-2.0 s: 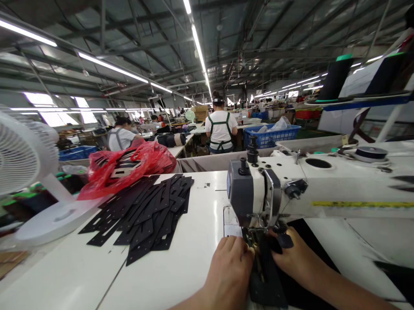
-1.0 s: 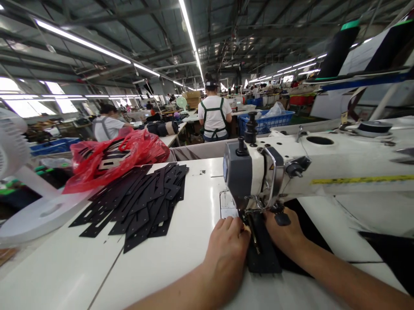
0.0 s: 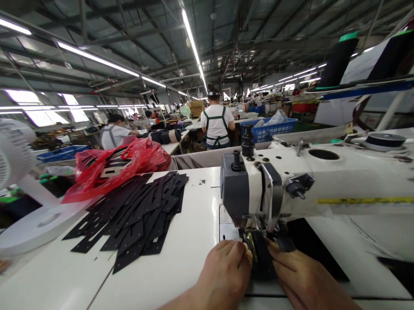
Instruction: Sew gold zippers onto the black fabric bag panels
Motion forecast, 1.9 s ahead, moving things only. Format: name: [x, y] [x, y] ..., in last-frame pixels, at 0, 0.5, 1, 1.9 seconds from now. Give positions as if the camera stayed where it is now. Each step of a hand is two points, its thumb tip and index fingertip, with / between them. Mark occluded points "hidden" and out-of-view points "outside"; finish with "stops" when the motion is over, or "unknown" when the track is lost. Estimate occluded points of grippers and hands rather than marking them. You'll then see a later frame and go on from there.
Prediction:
black fabric panel with gold zipper: [288, 243] [291, 234] [294, 230] [295, 229]
left hand: [250, 254]/[250, 263] [249, 257]/[251, 265] [247, 245]/[246, 255] [247, 246]/[247, 249]
right hand: [282, 269]/[252, 256] [279, 263]/[248, 254] [273, 249]/[250, 246] [272, 248]/[253, 244]

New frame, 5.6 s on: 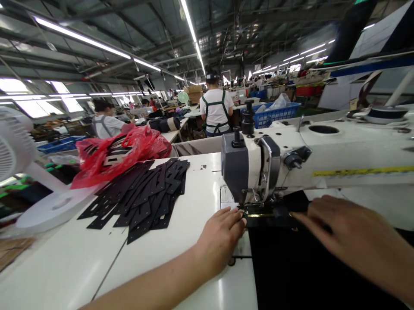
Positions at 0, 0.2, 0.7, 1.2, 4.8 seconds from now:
black fabric panel with gold zipper: [291, 258] [304, 244] [305, 235] [300, 228] [297, 244]
left hand: [244, 228]/[250, 222] [240, 214]/[244, 217] [244, 225]/[250, 225] [248, 221]/[249, 223] [247, 237]/[246, 238]
right hand: [298, 231]/[294, 230] [284, 284]/[266, 261] [263, 234]/[251, 224] [261, 225]/[247, 211] [292, 203]/[282, 205]

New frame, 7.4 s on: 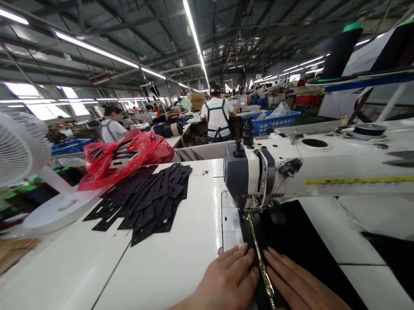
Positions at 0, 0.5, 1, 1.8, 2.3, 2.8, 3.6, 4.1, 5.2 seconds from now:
black fabric panel with gold zipper: [291, 250] [296, 244] [288, 239] [277, 234] [274, 240] [275, 244] [289, 229] [287, 224] [284, 218]
left hand: [257, 277]/[262, 270] [255, 275]/[260, 275] [254, 252]/[256, 251] [247, 243]/[252, 236] [252, 245]/[258, 233] [246, 247]/[254, 236] [254, 248]/[253, 251] [252, 235]/[250, 239] [249, 229]/[248, 229]

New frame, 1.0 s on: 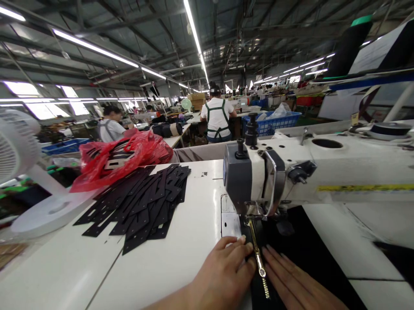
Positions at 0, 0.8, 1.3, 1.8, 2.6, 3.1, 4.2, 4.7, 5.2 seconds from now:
black fabric panel with gold zipper: [294, 250] [281, 243] [278, 249] [280, 255] [295, 239] [292, 232] [289, 225] [292, 223] [292, 220]
left hand: [257, 266]/[259, 263] [249, 253]/[254, 245] [254, 255]/[261, 242] [248, 257]/[256, 245] [256, 260]/[255, 262] [254, 245]/[252, 249] [251, 238]/[250, 237] [249, 234]/[248, 234] [249, 233]/[246, 234]
right hand: [276, 300]/[262, 265] [261, 239]/[255, 230] [258, 225]/[265, 231] [260, 220]/[263, 227] [276, 275]/[255, 260] [270, 254]/[250, 243] [279, 240]/[254, 232] [268, 234]/[251, 226] [268, 230]/[251, 227]

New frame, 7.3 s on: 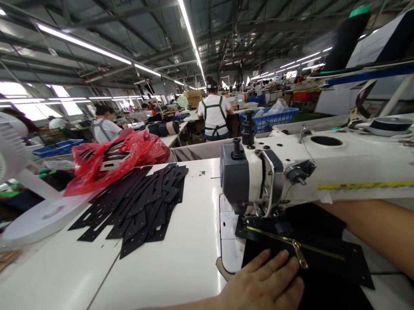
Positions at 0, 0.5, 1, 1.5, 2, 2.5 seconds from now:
black fabric panel with gold zipper: [310, 271] [311, 258] [305, 267] [310, 252] stops
left hand: outside/[301, 280] [324, 306]/[308, 267] [241, 240]/[246, 230] [247, 242]/[249, 235] [247, 239]/[249, 235] [246, 232]/[249, 232]

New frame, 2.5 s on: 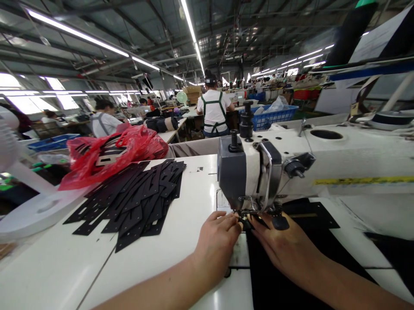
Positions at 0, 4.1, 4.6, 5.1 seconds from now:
right hand: [259, 226]/[245, 222] outside outside unknown

